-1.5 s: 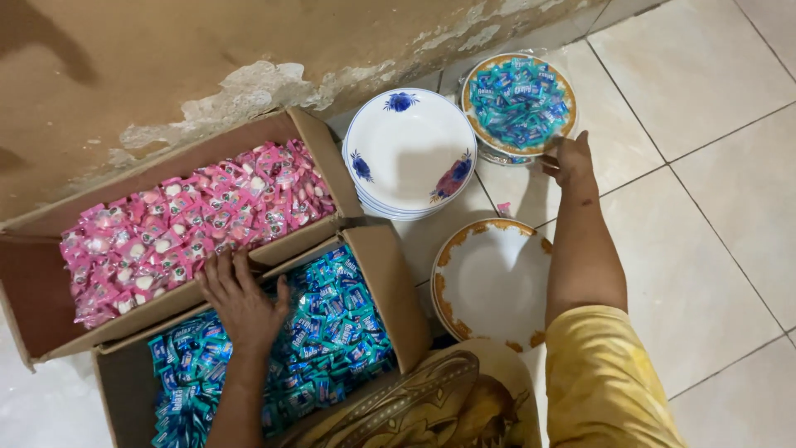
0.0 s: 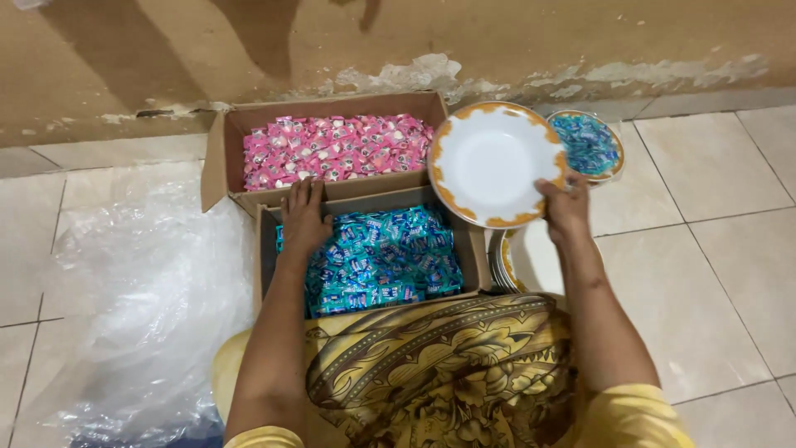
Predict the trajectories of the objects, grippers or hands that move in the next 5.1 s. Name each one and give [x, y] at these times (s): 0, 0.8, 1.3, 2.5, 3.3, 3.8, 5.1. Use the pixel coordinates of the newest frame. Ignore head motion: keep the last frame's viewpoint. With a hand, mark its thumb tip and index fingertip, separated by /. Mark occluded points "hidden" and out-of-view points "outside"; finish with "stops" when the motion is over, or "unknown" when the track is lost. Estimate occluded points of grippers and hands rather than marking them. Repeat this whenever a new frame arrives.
white plate with orange patterned rim: [496, 164] [385, 147] [380, 140] stops
clear plastic bag: hidden hidden hidden [183, 222] [326, 213] [352, 178] [370, 179]
left hand: [330, 220]/[321, 181] [337, 227]/[326, 182] [337, 227]/[325, 185] [185, 270]/[193, 262] [276, 225]/[288, 217] [315, 252]/[316, 238] [308, 221]/[305, 211]
right hand: [539, 177]/[563, 170] [419, 152]/[434, 149] [412, 154]/[427, 149] [426, 170]/[440, 152] [407, 191]/[405, 185] [423, 205]/[418, 199] [449, 200]/[456, 190]

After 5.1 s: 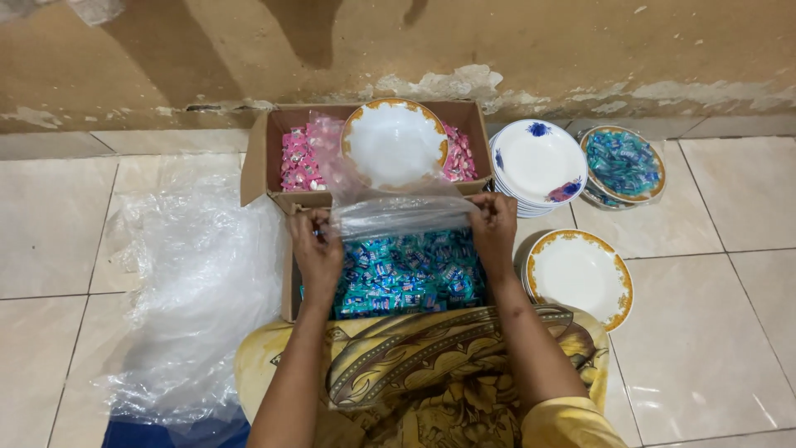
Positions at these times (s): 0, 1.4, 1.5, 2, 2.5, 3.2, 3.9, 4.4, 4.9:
white plate with orange patterned rim: [394, 144] [511, 202] [521, 234] [444, 288] [432, 258] [427, 206] [403, 175] stops
clear plastic bag: [392, 187] [367, 178] [376, 176] [382, 174] [381, 168] [398, 161] [403, 178] stops
left hand: [329, 227]/[327, 217] [308, 220]/[311, 213] [315, 206]/[322, 197] [350, 204]/[354, 200] [354, 231]/[370, 228] [386, 261]/[403, 257] [345, 211]/[348, 207] [355, 177]/[355, 178] [343, 178]/[355, 178]
right hand: [469, 209]/[476, 200] [570, 193]/[576, 189] [577, 218]/[576, 211] [474, 230]/[483, 194] [465, 227]/[459, 207] [466, 215]/[490, 199] [469, 179]/[474, 178] [459, 175]/[449, 181] [461, 168]/[446, 182]

